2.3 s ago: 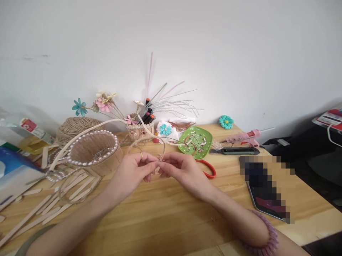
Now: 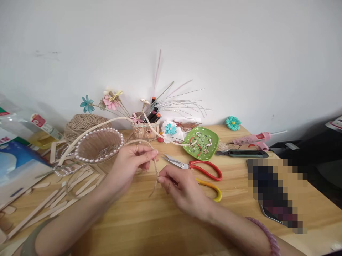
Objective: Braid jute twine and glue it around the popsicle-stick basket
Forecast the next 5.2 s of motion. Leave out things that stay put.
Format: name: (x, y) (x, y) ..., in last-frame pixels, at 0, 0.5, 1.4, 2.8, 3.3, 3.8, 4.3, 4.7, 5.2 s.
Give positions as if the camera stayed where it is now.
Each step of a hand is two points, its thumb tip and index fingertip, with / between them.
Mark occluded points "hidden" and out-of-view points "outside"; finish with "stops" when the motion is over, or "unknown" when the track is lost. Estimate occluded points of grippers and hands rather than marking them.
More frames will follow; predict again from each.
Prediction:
braided jute twine: (152, 149) (164, 147) (158, 141) (172, 145) (176, 144) (164, 151) (154, 152) (162, 150) (154, 149)
left hand: (158, 150)/(157, 157) (161, 171)/(164, 177) (162, 153)/(158, 159) (171, 174)/(166, 175) (162, 170)/(167, 164) (168, 160)/(168, 164) (160, 155)/(160, 164) (163, 174)/(168, 172) (161, 161)/(158, 168)
right hand: (160, 176)/(164, 187) (163, 170)/(163, 179) (165, 174)/(167, 178) (170, 158)/(174, 169) (165, 160)/(165, 168) (156, 180)/(164, 192) (157, 177)/(165, 190) (163, 170)/(163, 178) (168, 163)/(168, 172)

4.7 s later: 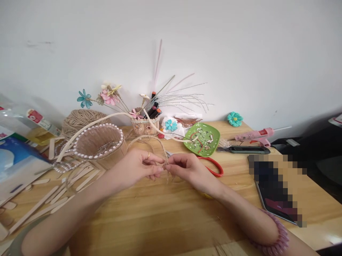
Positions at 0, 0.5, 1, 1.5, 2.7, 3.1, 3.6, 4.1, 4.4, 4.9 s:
braided jute twine: (162, 146) (154, 145) (156, 138) (169, 144) (180, 137) (169, 144) (147, 146) (157, 144) (158, 145) (154, 142)
left hand: (164, 170)/(169, 169) (162, 158)/(159, 165) (164, 153)/(159, 160) (171, 165)/(171, 168) (160, 165)/(170, 160) (163, 161)/(163, 167) (155, 145)/(152, 154) (165, 172)/(170, 174) (161, 167)/(165, 170) (161, 154)/(160, 159)
right hand: (164, 166)/(164, 174) (169, 159)/(169, 168) (176, 161)/(171, 168) (169, 158)/(171, 171) (167, 156)/(167, 162) (161, 172)/(166, 182) (155, 173)/(163, 187) (162, 166)/(167, 178) (165, 167)/(163, 175) (166, 163)/(166, 172)

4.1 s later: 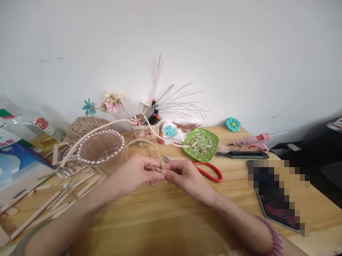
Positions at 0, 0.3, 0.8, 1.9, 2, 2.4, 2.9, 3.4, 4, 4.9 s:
braided jute twine: (157, 149) (158, 151) (154, 148) (173, 146) (172, 146) (170, 146) (174, 142) (174, 147) (154, 154) (152, 149)
left hand: (164, 177)/(169, 179) (160, 172)/(164, 175) (160, 159)/(159, 165) (170, 171)/(167, 174) (170, 171)/(167, 174) (169, 170)/(163, 174) (161, 169)/(168, 169) (161, 169)/(160, 177) (165, 166)/(163, 169) (160, 164)/(158, 170)
right hand: (161, 171)/(166, 183) (164, 172)/(162, 180) (165, 168)/(165, 177) (170, 161)/(174, 176) (170, 160)/(175, 176) (169, 160)/(179, 176) (167, 159)/(168, 169) (164, 166)/(171, 179) (161, 172)/(168, 185) (171, 165)/(172, 170)

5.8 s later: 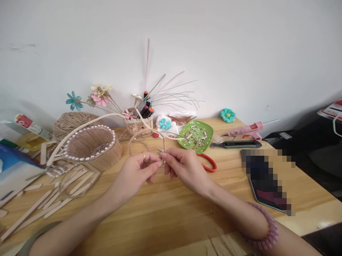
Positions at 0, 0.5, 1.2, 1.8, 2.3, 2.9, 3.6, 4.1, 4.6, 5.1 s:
braided jute twine: (163, 139) (167, 137) (163, 135) (152, 143) (141, 146) (145, 149) (143, 144) (154, 136) (152, 143) (159, 139)
left hand: (162, 162)/(160, 169) (161, 161)/(154, 169) (153, 160)/(158, 163) (156, 152)/(157, 154) (150, 148)/(150, 156) (152, 163)/(155, 171) (153, 153)/(152, 156) (155, 154)/(155, 156) (161, 161)/(161, 164) (162, 166)/(156, 171)
right hand: (161, 153)/(166, 171) (163, 150)/(175, 168) (157, 154)/(156, 159) (152, 171)/(158, 183) (152, 169)/(161, 182) (157, 163)/(158, 170) (161, 159)/(161, 161) (165, 153)/(159, 149) (159, 156)/(159, 162) (160, 155)/(165, 160)

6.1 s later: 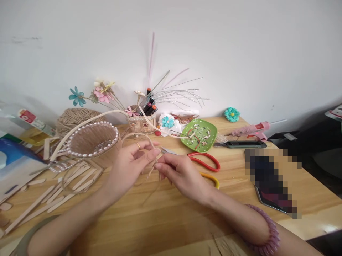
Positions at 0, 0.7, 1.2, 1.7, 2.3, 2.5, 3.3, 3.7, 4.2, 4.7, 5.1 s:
braided jute twine: (151, 143) (153, 146) (152, 147) (153, 138) (164, 138) (168, 137) (171, 138) (179, 142) (168, 138) (146, 140) (151, 142)
left hand: (156, 150)/(158, 156) (156, 169)/(158, 176) (156, 162)/(155, 167) (157, 153)/(157, 155) (158, 154)/(157, 160) (160, 157)/(158, 162) (164, 167)/(163, 169) (154, 161)/(163, 158) (157, 158)/(157, 160) (155, 147)/(153, 151) (159, 161)/(160, 162)
right hand: (157, 163)/(162, 177) (156, 165)/(160, 176) (160, 162)/(159, 166) (156, 160)/(156, 169) (159, 160)/(156, 164) (161, 160)/(160, 166) (163, 153)/(175, 169) (158, 157)/(159, 165) (158, 161)/(162, 172) (152, 167)/(159, 178) (156, 163)/(162, 174)

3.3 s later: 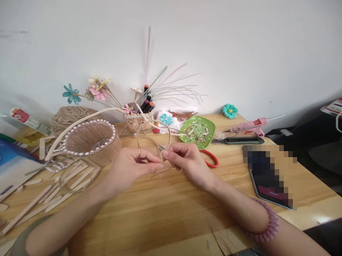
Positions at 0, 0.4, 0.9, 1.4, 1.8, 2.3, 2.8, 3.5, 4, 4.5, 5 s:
braided jute twine: (169, 134) (177, 139) (166, 135) (144, 137) (149, 139) (156, 138) (150, 135) (163, 133) (162, 136) (163, 135) (166, 133)
left hand: (163, 164)/(161, 166) (152, 158)/(161, 155) (155, 155)/(155, 157) (153, 144)/(151, 148) (157, 158)/(159, 159) (152, 160)/(155, 168) (156, 153)/(155, 158) (163, 157)/(160, 163) (164, 165)/(164, 168) (162, 162)/(160, 167) (161, 160)/(155, 163)
right hand: (161, 150)/(173, 165) (157, 154)/(158, 162) (156, 158)/(160, 168) (151, 164)/(157, 175) (154, 160)/(160, 171) (154, 161)/(156, 169) (163, 153)/(163, 158) (165, 144)/(162, 153) (165, 150)/(170, 162) (160, 153)/(166, 161) (161, 152)/(168, 158)

